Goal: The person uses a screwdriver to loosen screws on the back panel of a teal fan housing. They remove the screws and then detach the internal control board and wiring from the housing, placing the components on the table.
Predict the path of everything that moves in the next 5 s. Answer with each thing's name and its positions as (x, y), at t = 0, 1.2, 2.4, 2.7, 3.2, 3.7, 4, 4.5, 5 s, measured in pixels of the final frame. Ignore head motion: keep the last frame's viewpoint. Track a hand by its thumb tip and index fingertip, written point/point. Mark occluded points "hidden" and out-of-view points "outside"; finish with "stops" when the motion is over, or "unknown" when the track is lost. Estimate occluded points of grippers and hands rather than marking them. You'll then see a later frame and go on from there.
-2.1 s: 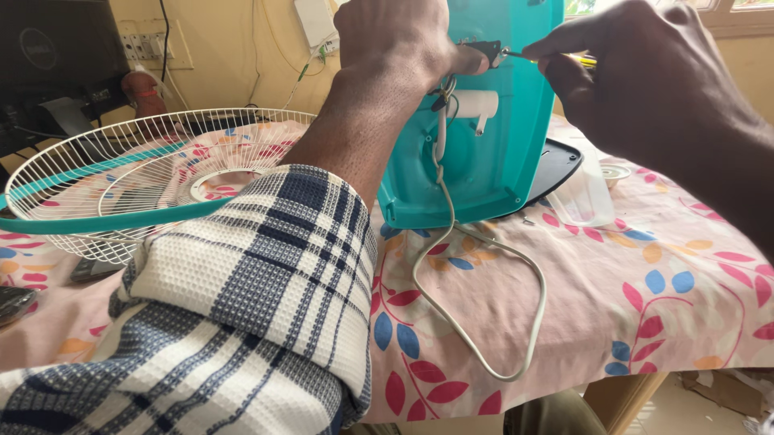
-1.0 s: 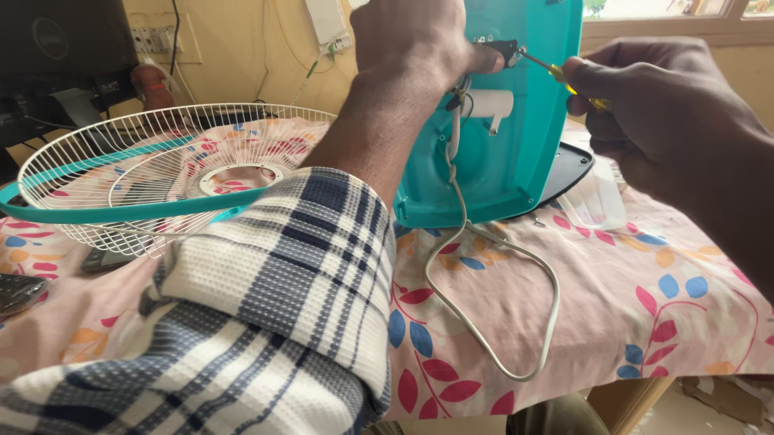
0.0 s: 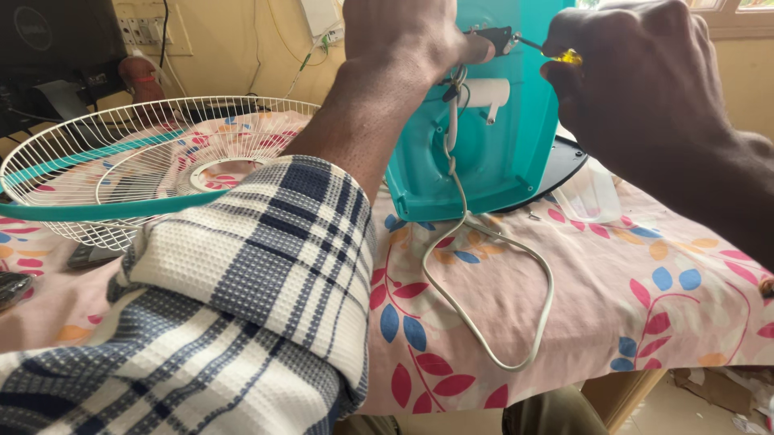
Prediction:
yellow-handled screwdriver: (565, 57) (569, 89) (573, 99) (568, 71) (572, 58) (574, 85) (574, 87) (572, 84) (569, 58)
right hand: (549, 71)/(558, 58) (570, 65)/(548, 60) (570, 75)/(551, 94) (570, 56)/(552, 75) (561, 71)/(556, 66) (574, 67)/(549, 83) (581, 72)/(547, 84) (580, 67)/(550, 63) (572, 66)/(549, 57)

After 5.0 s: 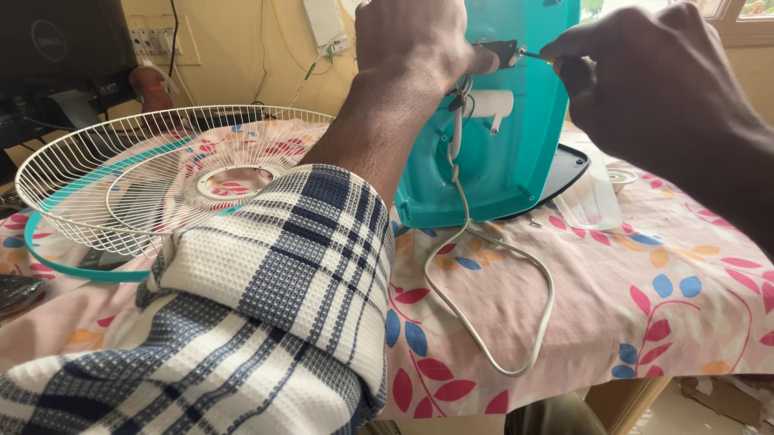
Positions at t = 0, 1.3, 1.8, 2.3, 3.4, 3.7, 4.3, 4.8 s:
yellow-handled screwdriver: (573, 62) (578, 69) (561, 52) (579, 87) (580, 59) (586, 59) (586, 89) (585, 78)
left hand: (496, 62)/(444, 39) (499, 55)/(452, 32) (500, 57)/(447, 34) (503, 60)/(453, 19) (507, 55)/(453, 28) (500, 58)/(448, 26) (501, 56)/(449, 28) (503, 52)/(446, 37)
right hand: (576, 70)/(553, 61) (571, 87)/(556, 61) (581, 75)/(561, 48) (577, 100)/(552, 75) (569, 72)/(553, 51) (580, 78)/(560, 59) (586, 78)/(570, 84) (593, 71)/(573, 61)

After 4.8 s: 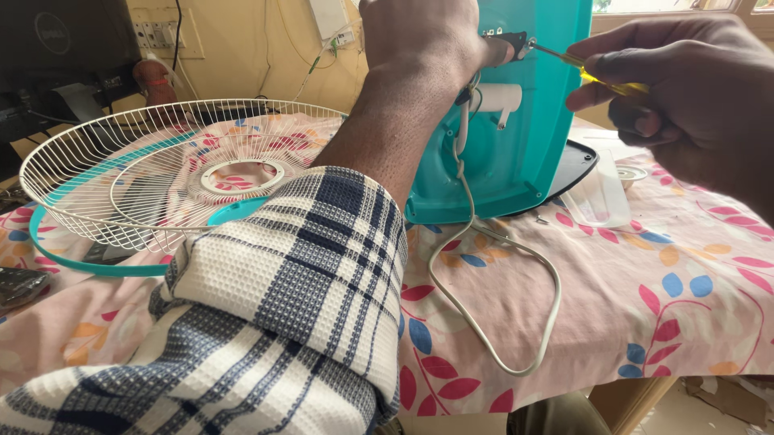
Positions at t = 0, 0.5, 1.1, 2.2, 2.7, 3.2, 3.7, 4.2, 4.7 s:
yellow-handled screwdriver: (595, 74) (596, 55) (587, 90) (592, 88) (595, 58) (608, 54) (599, 90) (590, 91) (594, 52)
right hand: (604, 67)/(583, 57) (585, 75)/(572, 51) (585, 64)/(551, 77) (602, 85)/(579, 91) (594, 67)/(585, 53) (611, 65)/(587, 42) (594, 87)/(585, 90) (593, 76)/(571, 68) (581, 55)/(574, 40)

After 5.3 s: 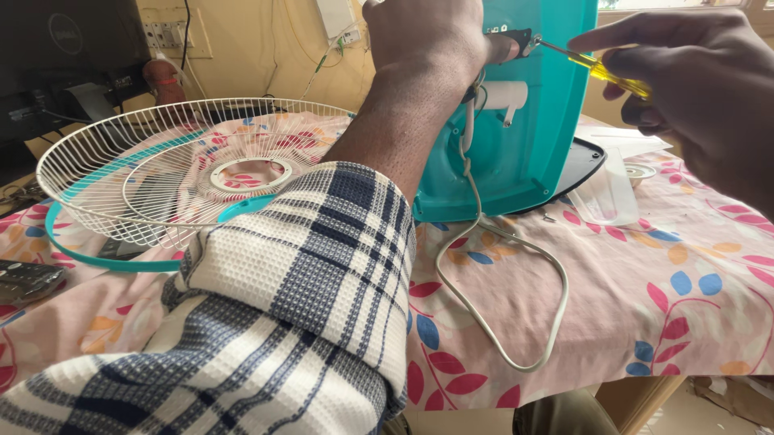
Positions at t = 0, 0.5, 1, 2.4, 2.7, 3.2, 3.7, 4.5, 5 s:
yellow-handled screwdriver: (597, 70) (599, 78) (590, 49) (596, 74) (601, 48) (584, 66) (590, 70) (591, 90) (595, 104)
left hand: (516, 47)/(459, 25) (516, 47)/(459, 25) (512, 41)/(461, 28) (515, 45)/(459, 24) (511, 51)/(455, 23) (514, 49)/(459, 15) (513, 47)/(458, 20) (498, 44)/(470, 18) (516, 52)/(465, 1)
right hand: (619, 66)/(593, 61) (614, 54)/(577, 61) (605, 40)/(583, 41) (597, 86)/(588, 74) (593, 61)/(588, 41) (588, 71)/(575, 48) (590, 58)/(576, 66) (580, 104)/(567, 82) (598, 120)/(590, 106)

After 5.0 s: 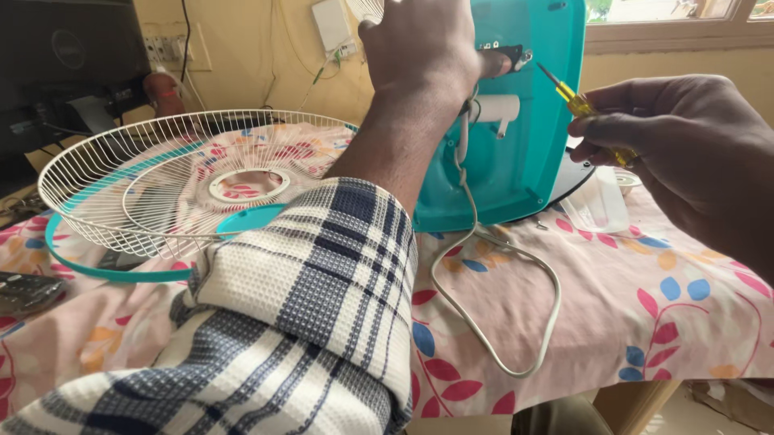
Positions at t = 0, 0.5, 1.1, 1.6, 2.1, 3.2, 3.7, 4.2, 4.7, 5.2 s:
yellow-handled screwdriver: (585, 114) (591, 91) (590, 85) (598, 64) (628, 79) (578, 238) stops
left hand: (509, 63)/(458, 14) (503, 66)/outside (510, 64)/(459, 27) (500, 57)/(453, 32) (512, 63)/(455, 27) (506, 56)/(459, 43) stops
right hand: (589, 128)/(582, 115) (614, 91)/(588, 95) (609, 79)/(582, 84) (600, 72)/(585, 52) (627, 104)/(623, 61) (570, 64)/(562, 84) (529, 44)/(533, 61) (538, 54)/(543, 67) (533, 60)/(549, 53) (535, 44)/(542, 73)

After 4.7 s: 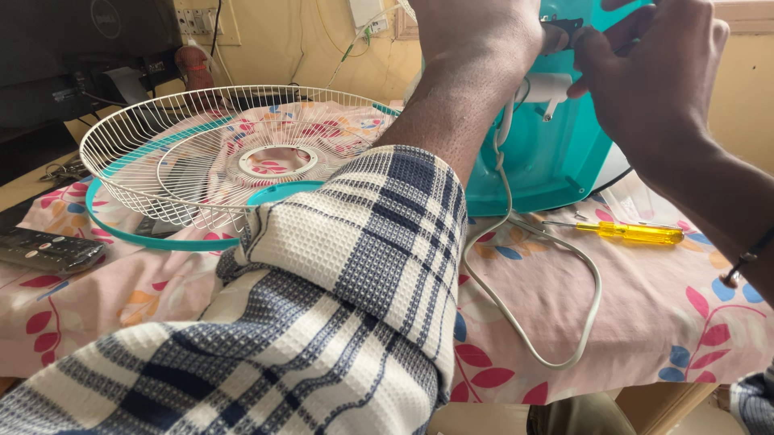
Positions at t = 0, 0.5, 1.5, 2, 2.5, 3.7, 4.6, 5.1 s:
right hand: (588, 35)/(606, 28) (592, 18)/(595, 50) (594, 42)/(600, 31) (593, 11)/(589, 59) (595, 49)/(599, 55) (592, 26)/(583, 56) (627, 198)/(620, 202) (582, 218)/(583, 210)

